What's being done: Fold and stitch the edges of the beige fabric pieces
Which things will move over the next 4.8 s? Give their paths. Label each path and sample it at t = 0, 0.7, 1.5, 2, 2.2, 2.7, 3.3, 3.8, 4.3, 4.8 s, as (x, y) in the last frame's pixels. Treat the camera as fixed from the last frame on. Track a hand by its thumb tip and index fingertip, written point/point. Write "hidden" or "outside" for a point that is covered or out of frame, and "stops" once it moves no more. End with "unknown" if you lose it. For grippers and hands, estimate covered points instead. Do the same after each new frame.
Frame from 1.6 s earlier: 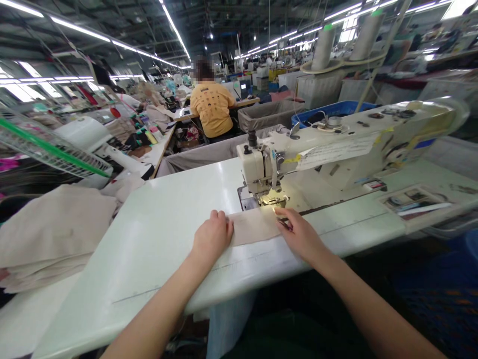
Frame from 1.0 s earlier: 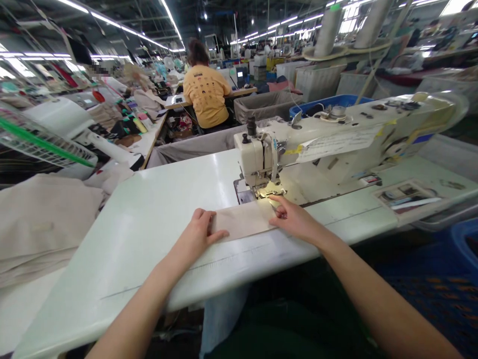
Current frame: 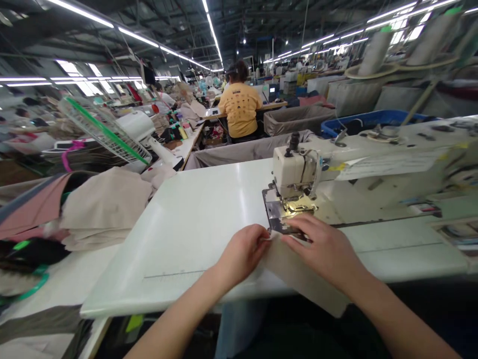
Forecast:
beige fabric piece: (302, 276) (303, 281) (275, 262) (276, 239) (277, 239) (278, 235) (273, 236) stops
dark thread snips: (300, 235) (307, 235) (303, 225) (302, 220) (318, 228) (313, 232) (311, 232) (310, 232) (308, 232) (315, 233)
left hand: (266, 242)/(268, 242) (269, 240)/(269, 247) (250, 226)/(249, 230) (242, 233)/(249, 223) (250, 229)/(257, 224) (248, 233)/(254, 226) (253, 243)/(253, 226) stops
right hand: (286, 234)/(285, 230) (288, 233)/(293, 242) (292, 255)/(292, 257) (294, 223)/(295, 222) (306, 225)/(310, 234) (304, 221)/(309, 237) (300, 242)/(314, 244) (302, 245)/(313, 244) (301, 245)/(311, 243) (308, 243)/(313, 234)

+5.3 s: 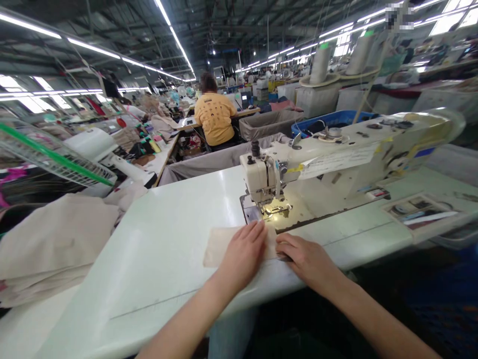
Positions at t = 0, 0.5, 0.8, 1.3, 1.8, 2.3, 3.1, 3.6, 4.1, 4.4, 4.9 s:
beige fabric piece: (230, 245) (227, 236) (228, 233) (228, 234) (228, 234) (234, 229) (230, 208) (230, 209) (227, 227) (272, 264) (265, 250)
dark thread snips: (283, 255) (276, 244) (276, 239) (275, 238) (276, 239) (280, 244) hidden hidden hidden (281, 245) (277, 243)
left hand: (262, 242)/(268, 230) (264, 233)/(267, 221) (264, 229)/(269, 217) (263, 229)/(267, 216) (264, 229)/(267, 217) (268, 245)/(273, 238) (261, 219)/(262, 220) (260, 220)/(264, 216) (261, 227)/(263, 224) (267, 241)/(270, 239) (264, 235)/(265, 230)
right hand: (286, 253)/(276, 256) (281, 243)/(271, 246) (280, 239)/(271, 242) (280, 238)/(270, 240) (280, 238)/(269, 239) (289, 244)/(269, 236) (275, 226)/(263, 225) (279, 230)/(264, 224) (279, 231)/(265, 226) (285, 247)/(271, 239) (280, 242)/(268, 239)

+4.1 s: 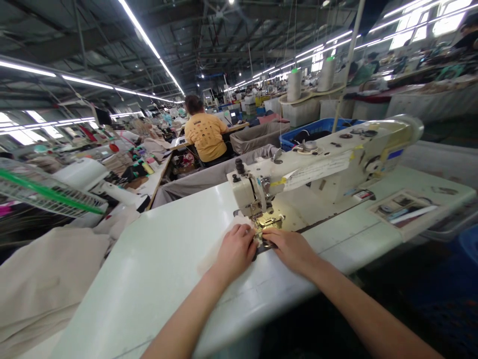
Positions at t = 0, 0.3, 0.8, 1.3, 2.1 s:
beige fabric piece: (223, 245) (270, 280) (263, 266) (259, 245) (257, 245)
dark thread snips: hidden (278, 259) (273, 256) (285, 238) (286, 241)
left hand: (257, 242)/(259, 238) (263, 256)/(267, 253) (260, 250)/(261, 244) (257, 247)/(261, 242) (260, 254)/(263, 241)
right hand: (275, 244)/(261, 240) (282, 260)/(268, 254) (276, 255)/(264, 253) (282, 238)/(275, 235) (283, 240)/(278, 238)

